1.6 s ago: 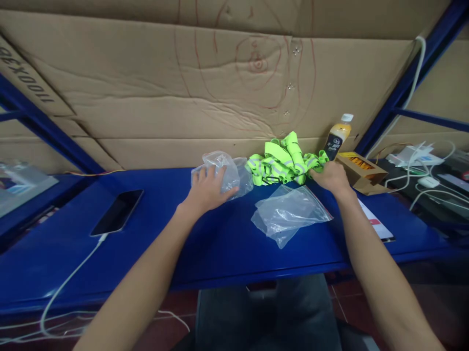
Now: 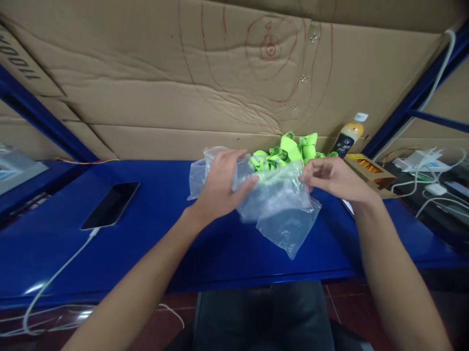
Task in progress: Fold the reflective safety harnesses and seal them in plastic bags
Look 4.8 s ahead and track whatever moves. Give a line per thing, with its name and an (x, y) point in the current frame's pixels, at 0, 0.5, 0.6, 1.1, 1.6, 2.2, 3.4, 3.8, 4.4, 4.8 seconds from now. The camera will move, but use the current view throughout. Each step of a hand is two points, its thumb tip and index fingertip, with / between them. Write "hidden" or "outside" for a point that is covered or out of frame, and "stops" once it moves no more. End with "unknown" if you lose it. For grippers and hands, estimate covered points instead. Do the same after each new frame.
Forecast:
neon green reflective harness: (297, 149) (297, 149) (297, 149) (294, 150) (308, 115) (298, 73) (294, 126) (278, 163) (268, 157) (270, 164)
clear plastic zip bag with red seal: (273, 192) (241, 172) (233, 170) (233, 175) (234, 186) (217, 208) stops
left hand: (257, 176)/(251, 154) (249, 180)/(240, 157) (242, 174)/(229, 154) (244, 186)/(230, 159) (269, 172)/(256, 140) (249, 107)/(247, 107) (255, 91)/(247, 95) (295, 117)/(288, 94) (258, 100)/(256, 107) (280, 108)/(275, 66)
right hand: (297, 184)/(309, 184) (264, 170)/(265, 172) (269, 162)/(270, 166) (284, 159)/(294, 149) (343, 75)/(337, 88) (389, 15)/(356, 45) (306, 97)/(315, 96) (276, 122)/(276, 112) (274, 113)/(271, 111) (274, 113)/(265, 111)

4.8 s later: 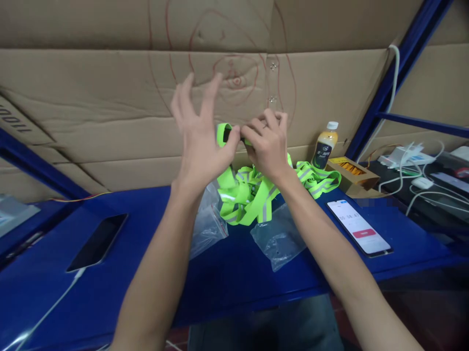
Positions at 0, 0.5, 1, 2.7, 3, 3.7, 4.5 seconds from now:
neon green reflective harness: (243, 185) (241, 185) (247, 185) hidden (234, 199) (242, 188) (239, 191)
left hand: (243, 134)/(231, 100) (240, 152)/(242, 134) (247, 152)/(244, 133) unknown
right hand: (241, 137)/(235, 135) (240, 140)/(234, 138) (237, 129)/(243, 130) unknown

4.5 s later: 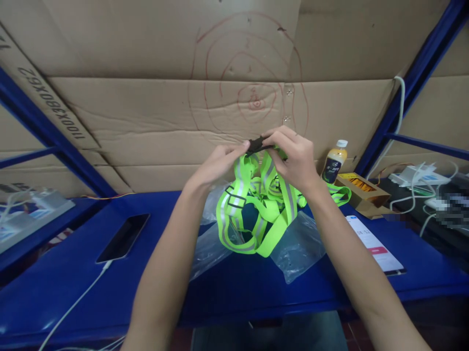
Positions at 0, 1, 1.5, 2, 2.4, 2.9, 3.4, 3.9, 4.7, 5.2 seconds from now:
neon green reflective harness: (256, 200) (253, 189) (253, 180) (249, 179) (250, 181) (257, 177) (246, 180) (260, 176) (236, 159) (255, 166)
left hand: (249, 140)/(251, 158) (255, 157)/(250, 138) (251, 141)/(250, 148) (252, 149)/(243, 138) (260, 149)/(249, 139) (244, 126)/(250, 148) (254, 167)/(249, 147) (273, 162)/(263, 138) (241, 157)/(236, 136) (264, 170)/(257, 140)
right hand: (269, 148)/(261, 151) (261, 166)/(256, 135) (271, 151)/(254, 144) (251, 161)/(248, 134) (246, 163)/(251, 141) (255, 159)/(253, 154) (252, 176)/(247, 147) (262, 169)/(267, 167) (247, 172)/(235, 151) (256, 173)/(250, 159)

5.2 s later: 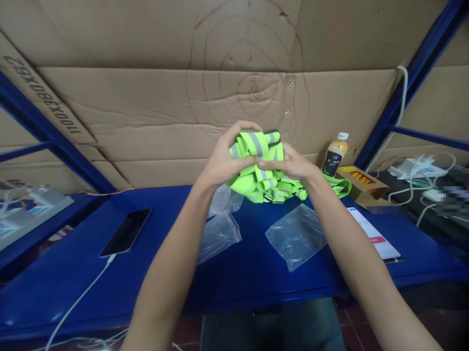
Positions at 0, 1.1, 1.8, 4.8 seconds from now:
neon green reflective harness: (256, 158) (252, 146) (255, 152) (264, 147)
left hand: (266, 162)/(259, 132) (258, 149)/(250, 126) (255, 128)/(251, 135) unknown
right hand: (258, 165)/(252, 152) (265, 148)/(259, 119) (276, 123)/(258, 125) (258, 139)/(264, 132)

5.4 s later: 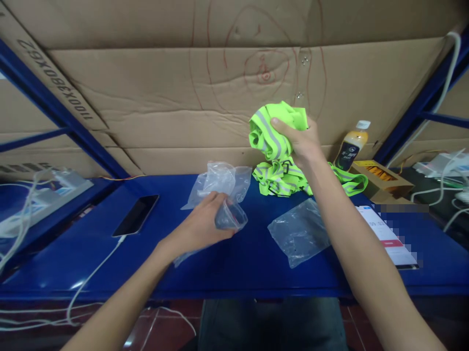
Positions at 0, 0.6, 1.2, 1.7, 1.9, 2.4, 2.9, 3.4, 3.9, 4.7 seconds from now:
neon green reflective harness: (277, 130) (284, 123) (271, 134) (287, 128) (291, 127) (249, 137) (264, 134) (265, 149) (260, 156) (264, 153)
clear plastic zip bag with red seal: (216, 226) (239, 160) (235, 166) (236, 175) (237, 183) (228, 182) stops
left hand: (236, 226)/(234, 204) (276, 163)/(254, 116) (281, 165)/(260, 132) (276, 169)/(261, 137) (268, 181)/(258, 151) (243, 120)/(251, 125) (266, 145)/(250, 103) (272, 130)/(259, 112) (252, 103)/(248, 120) (276, 140)/(261, 102)
right hand: (271, 118)/(277, 111) (271, 124)/(283, 105) (254, 129)/(266, 117) (273, 118)/(284, 110) (280, 115)/(290, 108) (251, 137)/(249, 127) (262, 137)/(265, 112) (267, 127)/(273, 123) (263, 134)/(267, 105) (285, 103)/(279, 132)

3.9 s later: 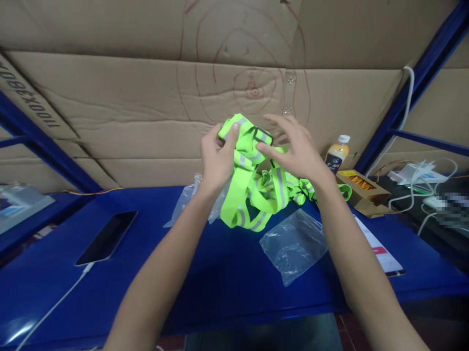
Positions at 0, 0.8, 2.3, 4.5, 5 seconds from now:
neon green reflective harness: (251, 171) (255, 169) (261, 203) (236, 198) (244, 178)
left hand: (243, 120)/(239, 136) (267, 157)/(251, 120) (262, 173)/(272, 160) unknown
right hand: (254, 150)/(257, 122) (275, 122)/(270, 147) (259, 144)/(267, 155) (376, 115)/(373, 112) (440, 134)/(421, 139)

